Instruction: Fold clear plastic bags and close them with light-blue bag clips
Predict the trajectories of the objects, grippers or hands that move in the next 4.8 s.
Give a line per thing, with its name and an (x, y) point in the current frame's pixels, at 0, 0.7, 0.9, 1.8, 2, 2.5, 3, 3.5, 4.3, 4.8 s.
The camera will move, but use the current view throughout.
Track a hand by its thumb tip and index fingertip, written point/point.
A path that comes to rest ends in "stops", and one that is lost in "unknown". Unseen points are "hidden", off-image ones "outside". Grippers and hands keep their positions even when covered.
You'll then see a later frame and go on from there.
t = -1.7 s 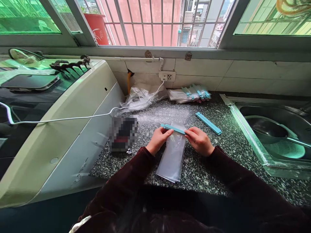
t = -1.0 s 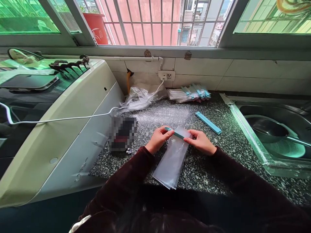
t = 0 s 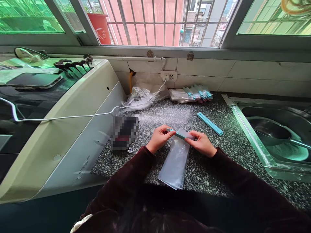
folded clear plastic bag: (176, 161) (177, 154) (180, 147) (190, 134) (185, 152) (178, 152) (177, 149) (176, 150) (192, 95) (193, 91)
light-blue bag clip: (179, 135) (184, 130) (188, 128) (200, 120) (189, 130) (176, 129) (172, 127) (179, 128) (202, 90) (205, 90)
left hand: (177, 131)/(174, 135) (181, 135)/(176, 139) (183, 140)/(175, 145) (181, 142)/(172, 147) (185, 148)/(179, 149) (176, 129)/(175, 132) (172, 126)/(173, 129) (178, 127)/(177, 127) (180, 96)/(179, 93) (185, 93)/(181, 89)
right hand: (185, 139)/(187, 140) (188, 135)/(190, 137) (193, 131)/(195, 133) (204, 124)/(205, 126) (195, 132)/(197, 134) (184, 137)/(185, 133) (185, 137)/(186, 136) (190, 131)/(189, 127) (207, 97)/(210, 97) (205, 94)/(208, 95)

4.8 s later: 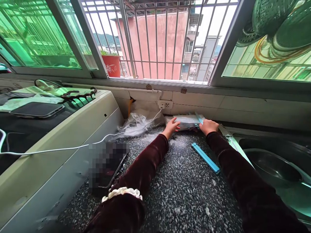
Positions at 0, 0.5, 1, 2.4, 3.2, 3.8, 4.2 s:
folded clear plastic bag: (188, 120) (180, 120) (186, 121) stops
light-blue bag clip: (200, 119) (191, 118) (199, 121) stops
crinkled clear plastic bag: hidden hidden (140, 125) (161, 157) (167, 193) (164, 206) (163, 209)
left hand: (180, 122)/(177, 117) (164, 127)/(165, 128) (140, 128)/(142, 125) (147, 171)/(149, 165) outside outside (128, 225)/(133, 217)
right hand: (200, 123)/(203, 124) (186, 121)/(188, 121) (145, 119)/(147, 118) (189, 193)/(186, 194) outside (182, 185)/(177, 179) (182, 184)/(183, 186)

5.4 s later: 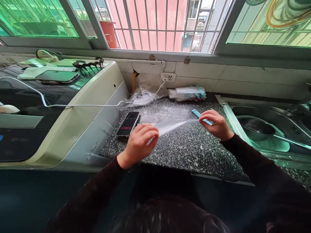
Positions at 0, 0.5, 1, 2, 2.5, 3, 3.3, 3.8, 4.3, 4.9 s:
crinkled clear plastic bag: (173, 126) (173, 139) (173, 140) (177, 145) (177, 146) (178, 142) (177, 148) (170, 149) (171, 138) (171, 136)
left hand: (157, 136)/(159, 137) (174, 162)/(174, 162) (178, 161)/(177, 163) (170, 144)/(170, 139) (166, 141)/(166, 143) (165, 133)/(165, 133) (164, 139)/(165, 134) (176, 135)/(173, 138) (171, 123)/(169, 126) (172, 122)/(172, 126)
right hand: (199, 121)/(199, 122) (197, 131)/(196, 133) (191, 147)/(189, 145) (190, 147)/(191, 144) (192, 143)/(191, 145) (198, 130)/(198, 132) (191, 130)/(190, 131) (178, 130)/(175, 127) (183, 129)/(185, 132) (179, 135)/(180, 137)

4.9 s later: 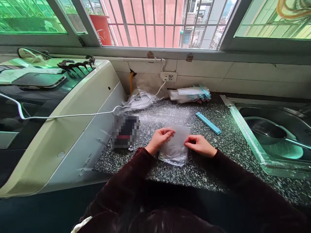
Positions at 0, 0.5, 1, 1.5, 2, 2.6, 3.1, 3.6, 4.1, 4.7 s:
crinkled clear plastic bag: (174, 145) (173, 142) (178, 150) (180, 148) (176, 154) (174, 153) stops
light-blue bag clip: (207, 124) (207, 124) (207, 124) (207, 124) (207, 124) (207, 124) (207, 123) (207, 123) (205, 125) (191, 126)
left hand: (176, 131)/(175, 133) (172, 128)/(172, 131) (180, 137)/(179, 141) (180, 139)/(182, 137) (179, 133)/(180, 135) (177, 132)/(178, 130) (177, 135)/(176, 135) stops
right hand: (184, 144)/(185, 146) (182, 149)/(184, 150) (186, 137)/(188, 140) (189, 137)/(191, 139) (185, 136)/(186, 139) (186, 137)/(187, 141) (208, 124)/(207, 125) (210, 126)/(212, 127) (209, 128)/(210, 129) (195, 130)/(197, 130)

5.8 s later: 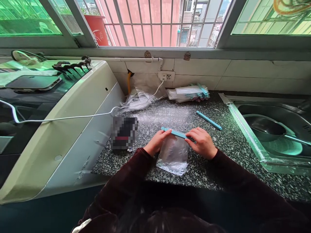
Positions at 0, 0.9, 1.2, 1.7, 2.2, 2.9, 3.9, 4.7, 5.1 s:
left hand: (174, 130)/(174, 135) (176, 133)/(177, 139) (177, 134)/(177, 138) (166, 123)/(171, 134) (170, 127)/(173, 135) (168, 125)/(174, 133) stops

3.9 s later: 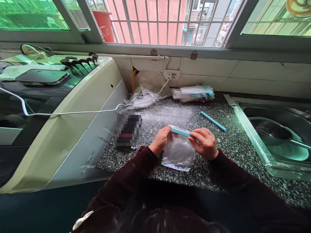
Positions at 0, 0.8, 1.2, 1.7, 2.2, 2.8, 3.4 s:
crinkled clear plastic bag: (179, 150) (178, 148) (179, 148) (178, 147) (177, 146) (175, 144) (174, 142)
light-blue bag clip: (185, 134) (185, 133) (185, 133) (185, 131) (187, 131) (191, 131) (196, 131)
left hand: (173, 124)/(175, 131) (173, 123)/(174, 131) (174, 123)/(174, 131) (173, 123)/(174, 131) (170, 123)/(170, 130) (169, 122)/(168, 128) (166, 120)/(167, 128)
right hand: (190, 137)/(187, 134) (189, 136)/(187, 133) (191, 135)/(190, 132) (194, 134)/(193, 131) (197, 132)/(197, 130) (201, 131)/(202, 130) (205, 131)/(206, 130)

